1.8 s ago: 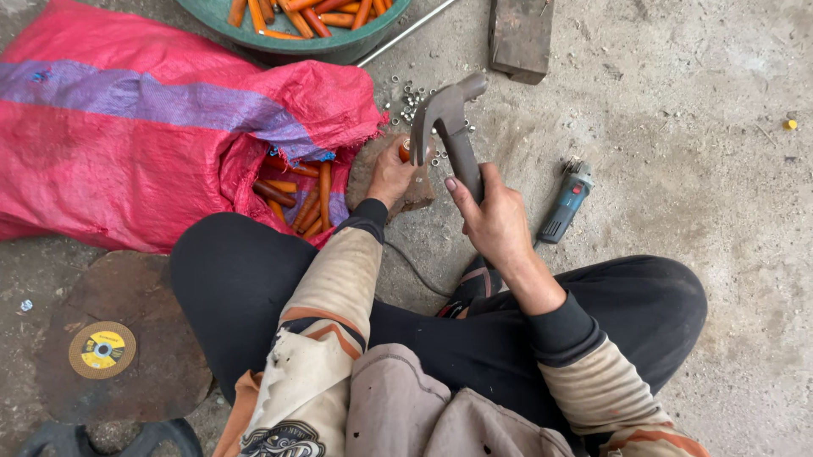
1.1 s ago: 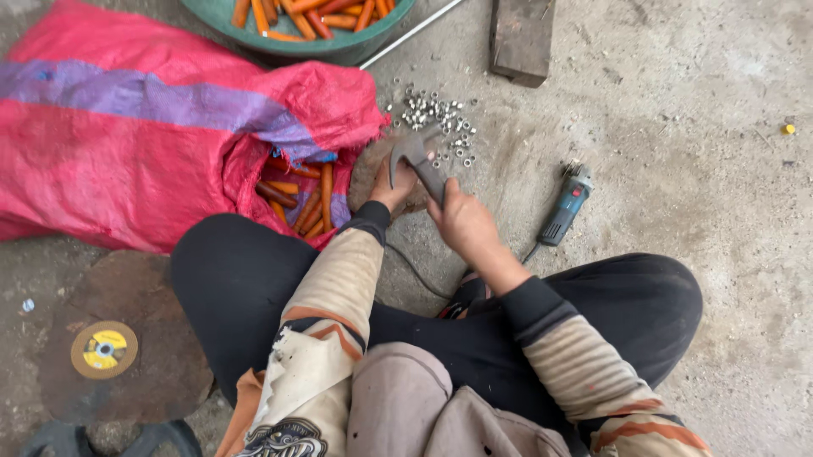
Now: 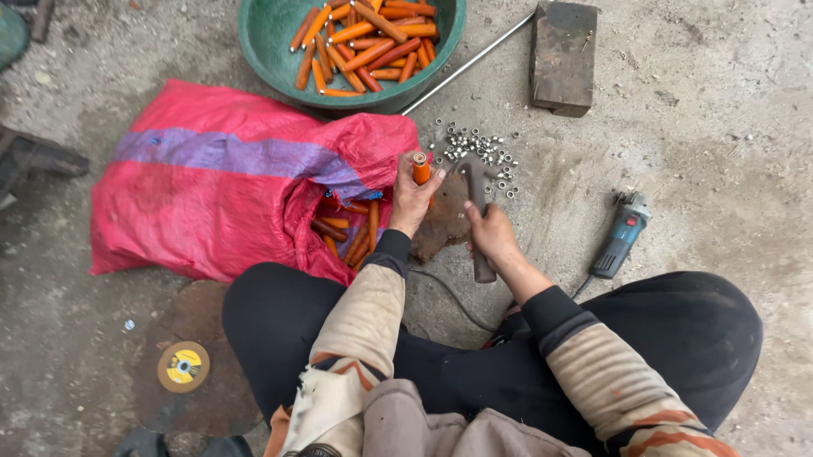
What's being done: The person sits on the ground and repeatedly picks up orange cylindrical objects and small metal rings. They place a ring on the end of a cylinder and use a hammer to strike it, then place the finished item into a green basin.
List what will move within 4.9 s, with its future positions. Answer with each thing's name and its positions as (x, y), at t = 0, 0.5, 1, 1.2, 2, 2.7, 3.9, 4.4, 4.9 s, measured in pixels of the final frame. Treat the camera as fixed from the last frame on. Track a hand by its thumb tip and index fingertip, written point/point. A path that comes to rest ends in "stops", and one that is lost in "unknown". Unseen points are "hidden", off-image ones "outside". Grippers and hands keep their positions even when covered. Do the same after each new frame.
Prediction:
claw hammer: (479, 216) (459, 175) (448, 181) (442, 207) (452, 201) (450, 186) (492, 191) (480, 226) (446, 236)
orange wooden handle: (422, 174) (436, 185) (437, 185) (442, 193) (432, 183) (424, 186) (431, 194) (430, 189) (391, 70)
left hand: (441, 172)/(424, 160) (449, 191)/(443, 178) (450, 189)/(442, 184) (447, 194)/(441, 178) (444, 190)/(438, 174) (441, 188)/(433, 179) (443, 173)/(427, 161) (419, 162)/(438, 164) (352, 96)/(369, 100)
right hand: (463, 204)/(472, 215) (462, 203)/(476, 200) (454, 213)/(476, 210) (447, 225)/(469, 211) (450, 215)/(470, 214) (447, 209)/(471, 207) (479, 188)/(488, 199) (465, 217)/(479, 229) (439, 260)/(455, 247)

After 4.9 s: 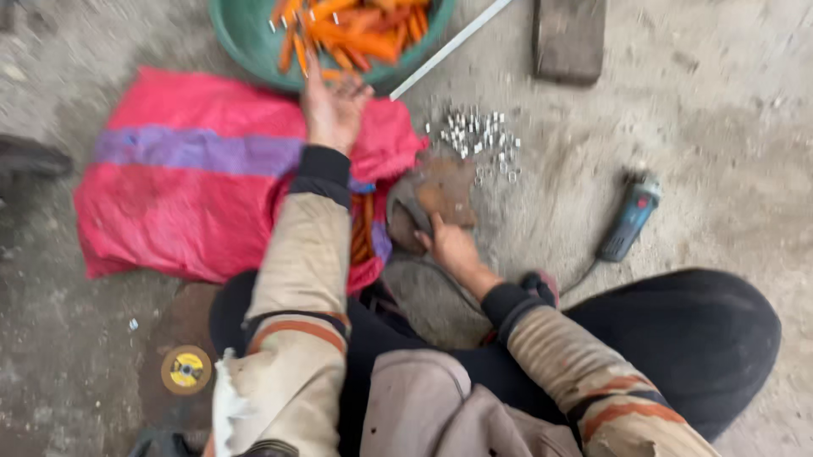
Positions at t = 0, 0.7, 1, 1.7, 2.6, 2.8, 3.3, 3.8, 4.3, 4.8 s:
claw hammer: (426, 226) (422, 244) stops
orange wooden handle: (356, 42) hidden hidden hidden (380, 64) stops
orange wooden handle: hidden hidden hidden hidden (307, 265) (324, 256) (337, 194) (389, 209) (401, 205) (421, 219)
small metal ring: hidden hidden hidden (467, 199) (506, 174) (499, 177) (484, 192) (452, 229) (458, 224) (467, 224)
left hand: (311, 80)/(332, 82) (296, 213)/(292, 213) (273, 195)/(275, 196) (230, 226)/(219, 224) (326, 254)/(318, 264) (332, 246)/(319, 258) (325, 145)/(326, 160) (341, 177)/(355, 194) (351, 173)/(365, 188) (373, 191)/(412, 197)
right hand: (420, 250)/(436, 234) (457, 208)/(458, 193) (461, 212)/(462, 204) (473, 208)/(467, 197) (500, 176)/(511, 172) (495, 180)/(506, 174) (486, 202)/(490, 188) (456, 245)/(459, 224) (457, 238)/(466, 220) (446, 241)/(459, 212)

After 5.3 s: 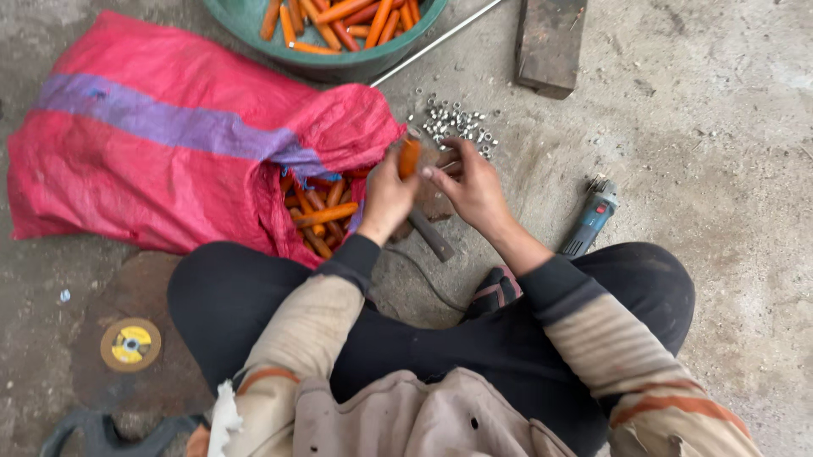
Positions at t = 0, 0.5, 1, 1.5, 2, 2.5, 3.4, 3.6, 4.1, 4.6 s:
claw hammer: (420, 223) (433, 189) (501, 125) (472, 149) (459, 147) (483, 155) (497, 148) (489, 151) (454, 157) (463, 174)
orange wooden handle: (409, 157) (358, 153) (422, 152) (424, 149) (421, 143) (421, 156) (432, 141) stops
small metal ring: (414, 133) (335, 125) (425, 140) (423, 130) (422, 119) (420, 109) (434, 133) (438, 132) hidden hidden
left hand: (420, 173)/(410, 152) (373, 131)/(362, 140) (442, 149)/(433, 141) (445, 152)/(440, 141) (441, 143)/(432, 145) (439, 138)/(417, 127) (451, 139)/(446, 144) (451, 140)/(448, 143) (454, 139)/(447, 127) (450, 148)/(449, 130)
right hand: (430, 177)/(445, 157) (432, 199)/(443, 201) (496, 178)/(516, 173) (474, 191)/(501, 189) (463, 194)/(489, 188) (475, 179)/(491, 184) (484, 182)/(506, 183) (482, 189)/(504, 186) (458, 191)/(484, 187) (458, 191)/(482, 196)

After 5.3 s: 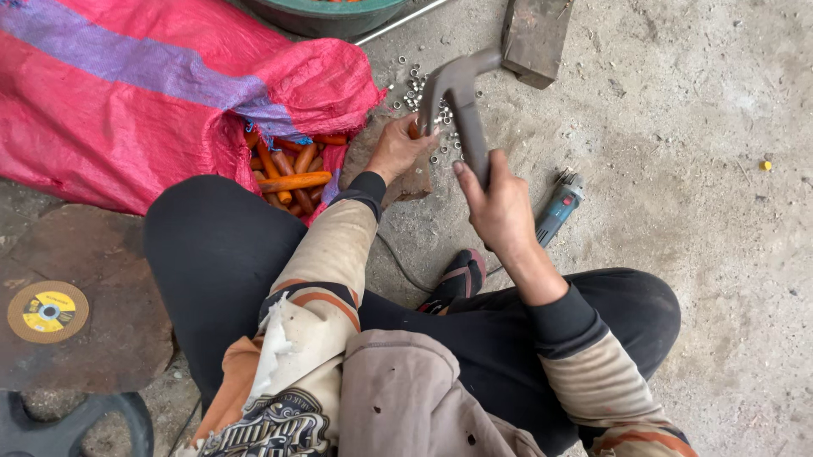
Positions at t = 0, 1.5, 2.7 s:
claw hammer: (470, 133) (514, 143) (468, 174)
orange wooden handle: (415, 129) (431, 99) (423, 93)
left hand: (437, 136)/(432, 132) (455, 114)/(452, 89) (452, 99)/(437, 110)
right hand: (461, 174)/(480, 179) (499, 164)/(504, 172) (461, 166)/(455, 186)

